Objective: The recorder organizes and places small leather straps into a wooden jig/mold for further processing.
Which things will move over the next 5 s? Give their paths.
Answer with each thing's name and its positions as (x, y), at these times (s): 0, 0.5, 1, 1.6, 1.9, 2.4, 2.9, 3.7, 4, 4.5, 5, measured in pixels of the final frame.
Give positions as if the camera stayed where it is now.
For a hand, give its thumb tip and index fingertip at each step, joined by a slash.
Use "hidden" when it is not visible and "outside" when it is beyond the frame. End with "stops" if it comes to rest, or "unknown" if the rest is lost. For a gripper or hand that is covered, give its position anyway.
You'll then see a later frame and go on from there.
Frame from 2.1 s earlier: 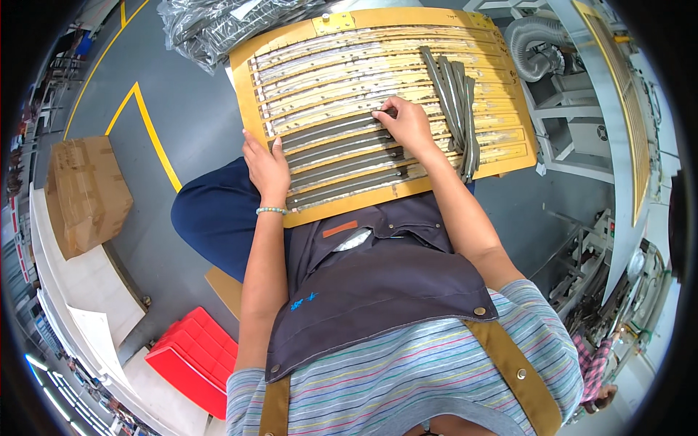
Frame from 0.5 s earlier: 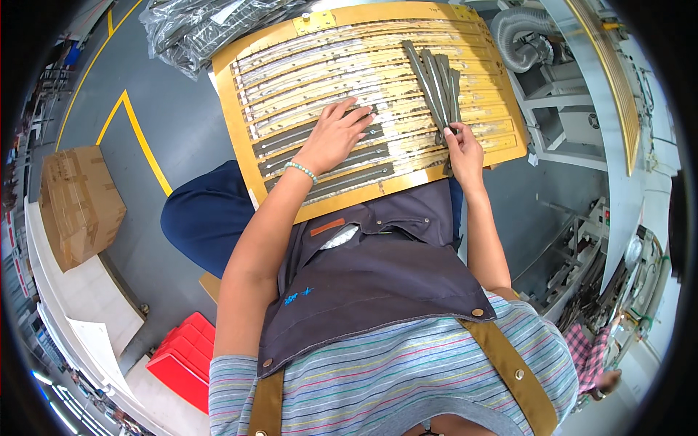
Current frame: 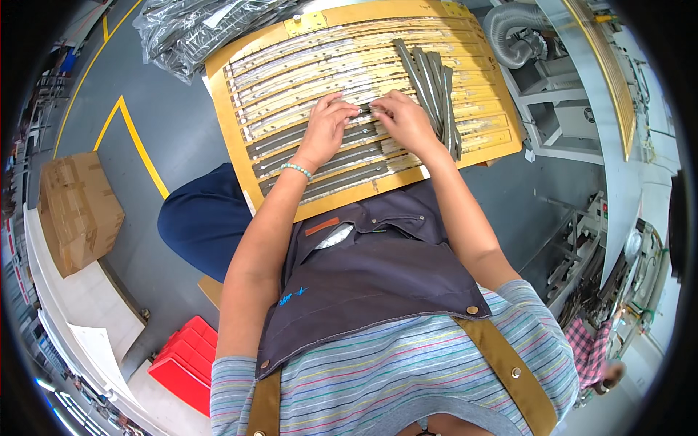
dark olive strap: hidden hidden hidden hidden (411, 67) (358, 161) (325, 164) (303, 111) stops
bunch of dark olive straps: (434, 98) (434, 98) (434, 98) (432, 77) (434, 66) (435, 93) stops
left hand: (345, 120)/(357, 113) (345, 119)/(358, 112) (353, 131)/(364, 115) (314, 149)/(322, 128) (250, 173)/(257, 152) (351, 172)/(340, 137) (275, 178)/(273, 177) (250, 130)/(245, 132) (254, 124)/(214, 126) unknown
right hand: (376, 115)/(375, 109) (367, 109)/(372, 109) (379, 108)/(385, 105) (417, 92)/(421, 89) (409, 71)/(417, 68) (350, 171)/(350, 161) (370, 154)/(372, 151) (343, 94)/(352, 96) stops

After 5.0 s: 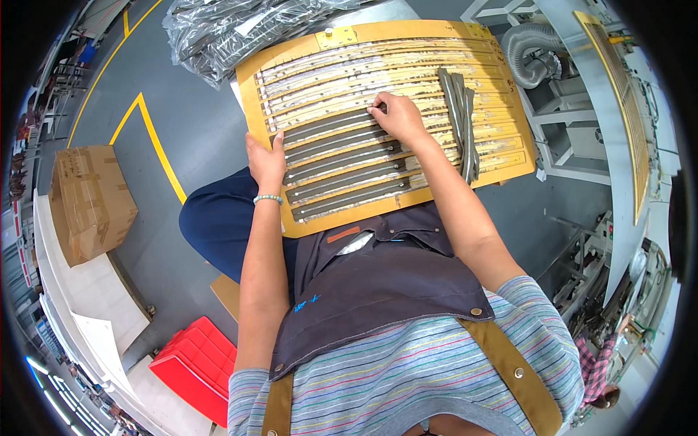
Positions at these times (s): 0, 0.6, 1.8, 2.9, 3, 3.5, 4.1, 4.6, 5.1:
dark olive strap: (328, 124) (331, 123) (324, 127) (311, 129) (329, 123) stops
dark olive strap: hidden hidden hidden hidden hidden hidden hidden (449, 113) (370, 146)
bunch of dark olive straps: (459, 118) (459, 118) (459, 118) (459, 118) (455, 105) (462, 120) (459, 124) (432, 120) (430, 123)
left hand: (279, 133)/(245, 133) (287, 130)/(255, 119) (367, 123)/(377, 115) (353, 137)/(363, 113) (311, 137)/(290, 109) (279, 132)/(263, 136) (268, 132)/(251, 125) (322, 138)/(317, 127) (362, 146)/(363, 138)
right hand: (369, 111)/(375, 108) (376, 102)/(389, 89) (387, 112)/(393, 113) (428, 118)/(430, 114) (444, 122)/(445, 119) (461, 124)/(461, 123) (469, 105)/(472, 108) (442, 106)/(445, 103) (379, 152)/(372, 141)

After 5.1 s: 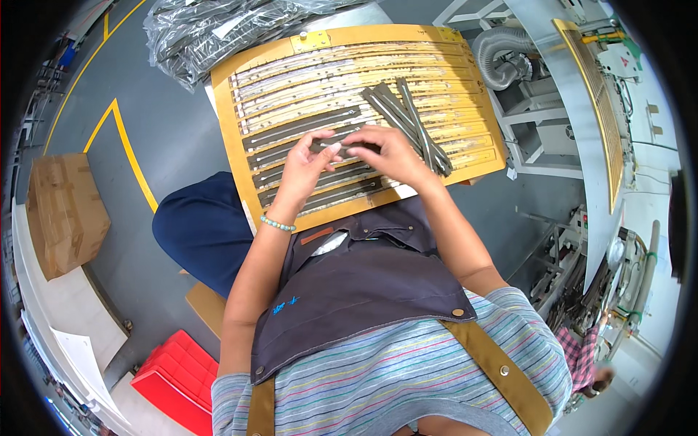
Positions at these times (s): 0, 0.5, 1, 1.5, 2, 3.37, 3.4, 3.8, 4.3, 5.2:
dark olive strap: (342, 146) (334, 148) (308, 154) (296, 109) (294, 110) (294, 109) (298, 109) (293, 109) (297, 110) (299, 108)
bunch of dark olive straps: (401, 122) (406, 107) (402, 101) stops
left hand: (334, 147)/(335, 139) (300, 152)/(296, 146) (290, 158)/(288, 154) (245, 122)/(242, 121) (243, 124)/(233, 122) (253, 120)/(218, 111) (255, 120)/(223, 108) (339, 119)/(347, 103) (342, 117)/(351, 101) (266, 145)/(269, 126)
right hand: (351, 152)/(345, 142) (388, 112)/(395, 102) (320, 166)/(316, 163) (339, 97)/(343, 100) (336, 97)/(344, 100) (349, 88)/(362, 78) (355, 83)/(371, 72) (436, 112)/(447, 104) (432, 125)/(440, 116) (427, 112)/(427, 113)

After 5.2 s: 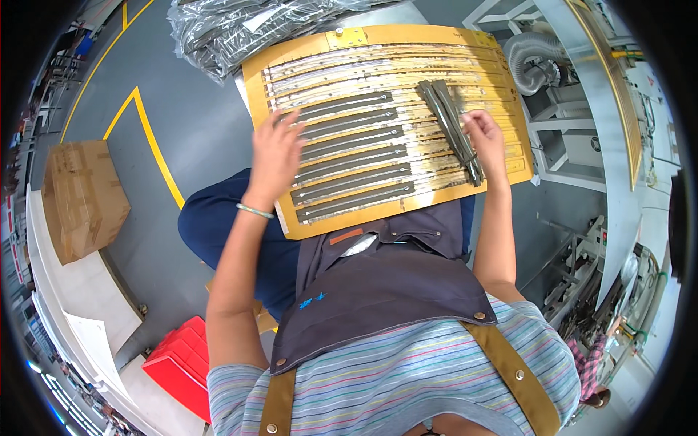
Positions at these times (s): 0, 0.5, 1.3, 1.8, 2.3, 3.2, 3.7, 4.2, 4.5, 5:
dark olive strap: (465, 125) (372, 178) (341, 128) (326, 90) (326, 90) (324, 92) (337, 86) (326, 92) (325, 94) (332, 91)
left hand: (301, 143)/(304, 124) (345, 189)/(346, 176) (288, 142)/(288, 142) (274, 103)/(268, 107) (278, 102)/(241, 99) unknown
right hand: (463, 120)/(462, 120) (401, 169)/(401, 164) (396, 125)/(402, 127) (369, 81)/(378, 84) (367, 81)/(376, 84) (370, 80)/(376, 79) (408, 76)/(418, 74) (412, 80)/(415, 79) stops

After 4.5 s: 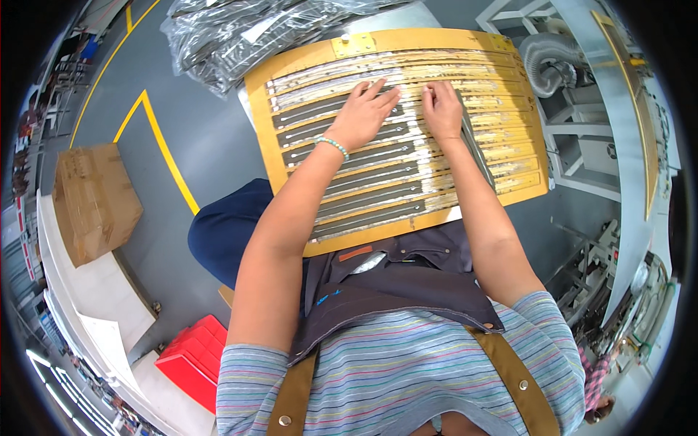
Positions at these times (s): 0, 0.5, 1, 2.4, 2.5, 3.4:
bunch of dark olive straps: (471, 140) (471, 140) (471, 140) (457, 128) (461, 134) (457, 128)
left hand: (386, 113)/(397, 96) (285, 135)/(292, 117) (284, 116)/(275, 117) (279, 112)/(242, 112) (280, 111)/(244, 110) (390, 158)/(393, 148)
right hand: (424, 89)/(426, 88) (423, 88)/(424, 87) (337, 128)/(332, 107) (466, 135)/(471, 123) (475, 135)/(479, 129) (463, 124)/(466, 123)

